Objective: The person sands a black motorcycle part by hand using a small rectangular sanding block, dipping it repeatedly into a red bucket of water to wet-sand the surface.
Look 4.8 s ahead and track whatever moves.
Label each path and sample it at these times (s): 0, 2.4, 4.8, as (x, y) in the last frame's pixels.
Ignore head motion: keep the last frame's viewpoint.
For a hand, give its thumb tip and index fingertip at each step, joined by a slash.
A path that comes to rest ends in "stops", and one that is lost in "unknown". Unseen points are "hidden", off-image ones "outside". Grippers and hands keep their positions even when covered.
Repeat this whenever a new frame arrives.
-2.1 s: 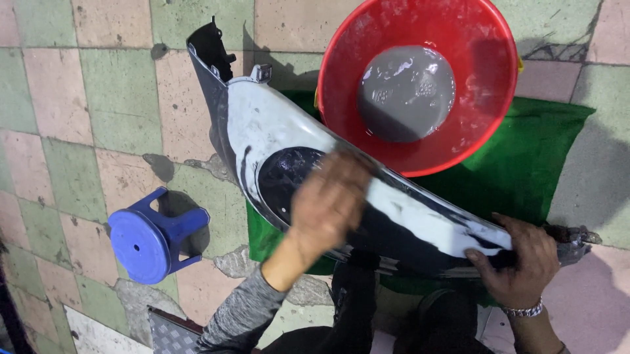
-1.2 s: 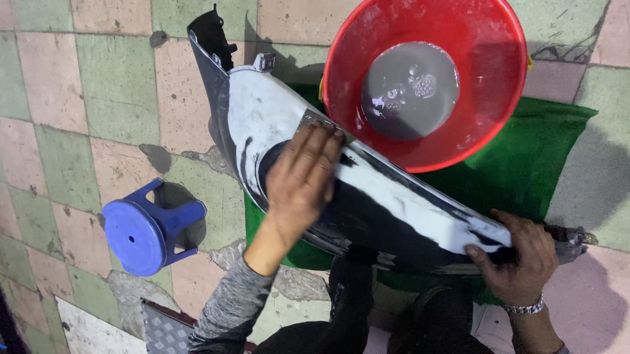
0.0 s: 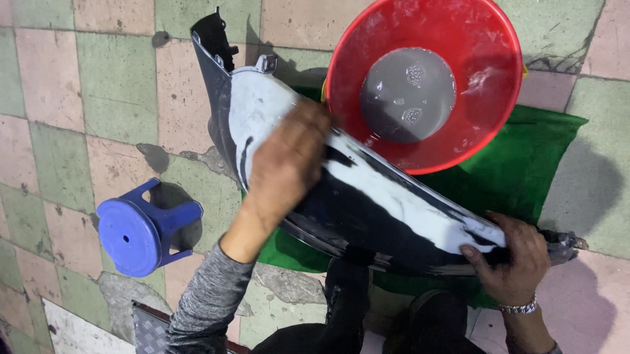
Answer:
small dark rectangular sanding block: (313, 116) (321, 133) (335, 143)
left hand: (331, 146)/(337, 124) (338, 171)/(349, 161) (343, 168)/(348, 149)

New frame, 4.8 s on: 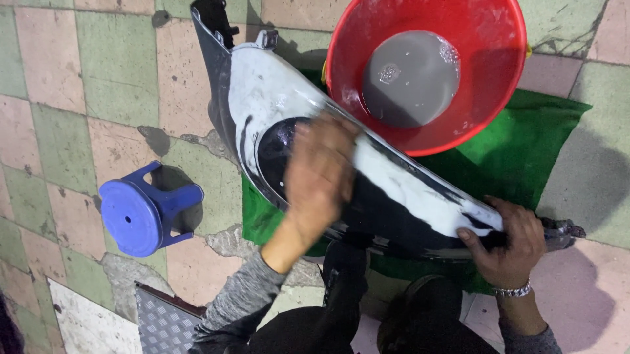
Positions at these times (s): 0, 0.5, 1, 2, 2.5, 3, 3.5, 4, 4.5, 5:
black motorcycle body panel with white patches: (354, 179) (354, 182) (354, 180) (353, 181) (354, 182) (354, 177) (354, 179) (354, 178) (349, 169) (358, 154)
small dark rectangular sanding block: (337, 124) (382, 159) (365, 143) (372, 146) (384, 158) (354, 133) (398, 167) (345, 129) (241, 111) (202, 82)
left hand: (344, 149)/(350, 130) (380, 188)/(391, 167) (370, 173)/(379, 150) (374, 175)/(378, 154) (374, 189)/(391, 164) (363, 164)/(373, 142) (386, 198)/(405, 177) (358, 165)/(369, 143) (261, 137)/(269, 115) (221, 101)/(224, 76)
right hand: (460, 228)/(487, 200) (460, 230)/(488, 202) (459, 229)/(487, 201) (460, 229)/(487, 201) (459, 230)/(486, 203) (459, 228)/(487, 201) (460, 230)/(487, 203) (459, 228)/(487, 201) (459, 228)/(486, 204) (473, 226)/(498, 202)

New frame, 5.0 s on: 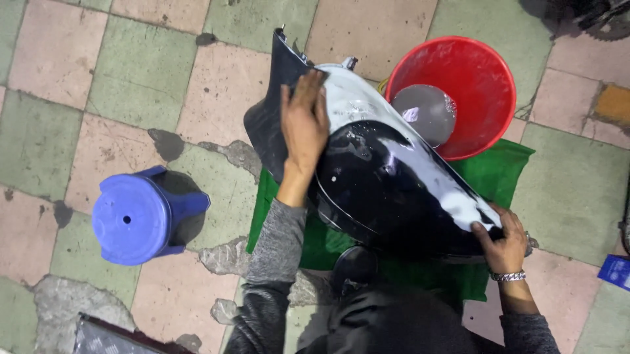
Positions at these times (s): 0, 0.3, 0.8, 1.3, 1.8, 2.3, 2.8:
black motorcycle body panel with white patches: (376, 171) (378, 174) (371, 173) (394, 178) (398, 172) (419, 182) (406, 175)
small dark rectangular sanding block: (315, 79) (329, 94) (431, 101) (423, 90) (418, 83) (426, 115) (472, 174)
left hand: (327, 95)/(333, 78) (336, 115)/(343, 101) (429, 103)/(440, 97) (409, 102)/(406, 100) (414, 101)/(424, 98) (424, 121)/(428, 120) (479, 185)/(480, 180)
right hand: (474, 226)/(489, 209) (474, 228)/(488, 212) (470, 229)/(485, 213) (473, 226)/(494, 205) (479, 231)/(500, 209) (492, 227)/(504, 206) (493, 231)/(504, 205)

